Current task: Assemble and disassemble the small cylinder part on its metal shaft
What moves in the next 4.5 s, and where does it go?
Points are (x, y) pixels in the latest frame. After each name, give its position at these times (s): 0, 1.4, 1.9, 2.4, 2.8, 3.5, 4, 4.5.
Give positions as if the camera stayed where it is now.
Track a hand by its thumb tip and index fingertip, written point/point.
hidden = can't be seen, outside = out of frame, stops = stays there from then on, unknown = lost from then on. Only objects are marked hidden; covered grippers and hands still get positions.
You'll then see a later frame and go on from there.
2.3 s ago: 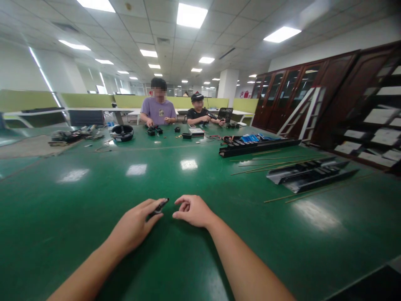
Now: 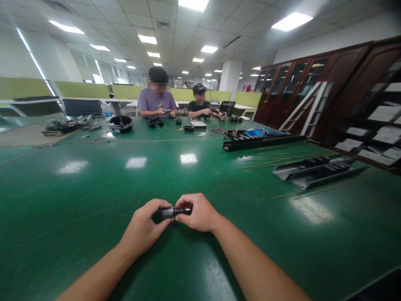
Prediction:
left hand: (169, 217)/(170, 208) (170, 217)/(170, 209) (169, 217)/(170, 208) (168, 216)/(169, 207) (167, 215)/(167, 206) (166, 215)/(167, 205) (165, 213)/(166, 204) (165, 212)/(164, 203)
right hand: (177, 219)/(176, 212) (178, 216)/(178, 215) (179, 216)/(179, 214) (177, 216)/(179, 214) (179, 215)/(180, 213) (181, 214)/(182, 211) (183, 212)/(184, 209) (185, 211)/(186, 207)

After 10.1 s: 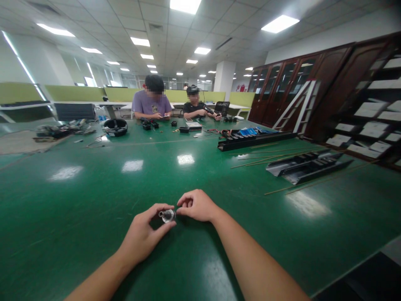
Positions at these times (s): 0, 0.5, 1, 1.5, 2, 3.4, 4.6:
small metal cylinder with shaft: (167, 216) (163, 210) (164, 213) (164, 215) (164, 214) (163, 214) (159, 212)
left hand: (172, 223)/(172, 210) (168, 216)/(164, 202) (166, 217)/(167, 209) (168, 218)/(168, 210) (168, 218)/(168, 209) (167, 218)/(167, 208) (165, 216)/(164, 205)
right hand: (177, 213)/(178, 208) (177, 217)/(174, 204) (175, 220)/(170, 210) (174, 220)/(170, 211) (173, 219)/(169, 214) (174, 215)/(170, 214) (175, 213)/(173, 212)

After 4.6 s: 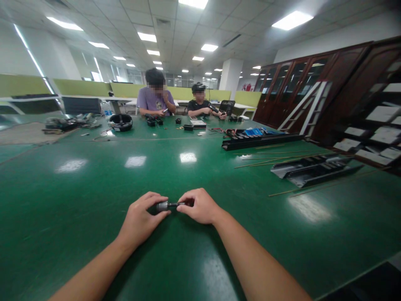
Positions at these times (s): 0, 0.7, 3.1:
left hand: (169, 210)/(168, 200) (167, 209)/(167, 199) (160, 215)/(168, 196)

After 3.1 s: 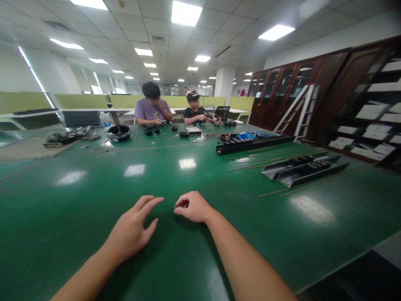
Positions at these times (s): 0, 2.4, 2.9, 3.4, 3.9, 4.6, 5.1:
small metal cylinder with shaft: hidden hidden hidden (106, 211) (175, 206) (174, 205) (172, 205)
right hand: (176, 212)/(176, 210) (196, 207)/(197, 207) (195, 207)/(197, 207) (194, 210)/(195, 210) (185, 219)/(184, 215) stops

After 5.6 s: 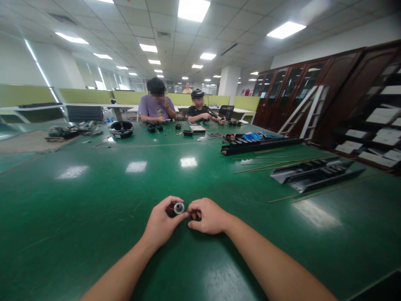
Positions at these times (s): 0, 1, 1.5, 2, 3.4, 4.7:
right hand: (191, 226)/(192, 221) (194, 213)/(187, 198) (191, 212)/(188, 203) (192, 214)/(188, 209) (193, 214)/(189, 211) (192, 213)/(192, 210)

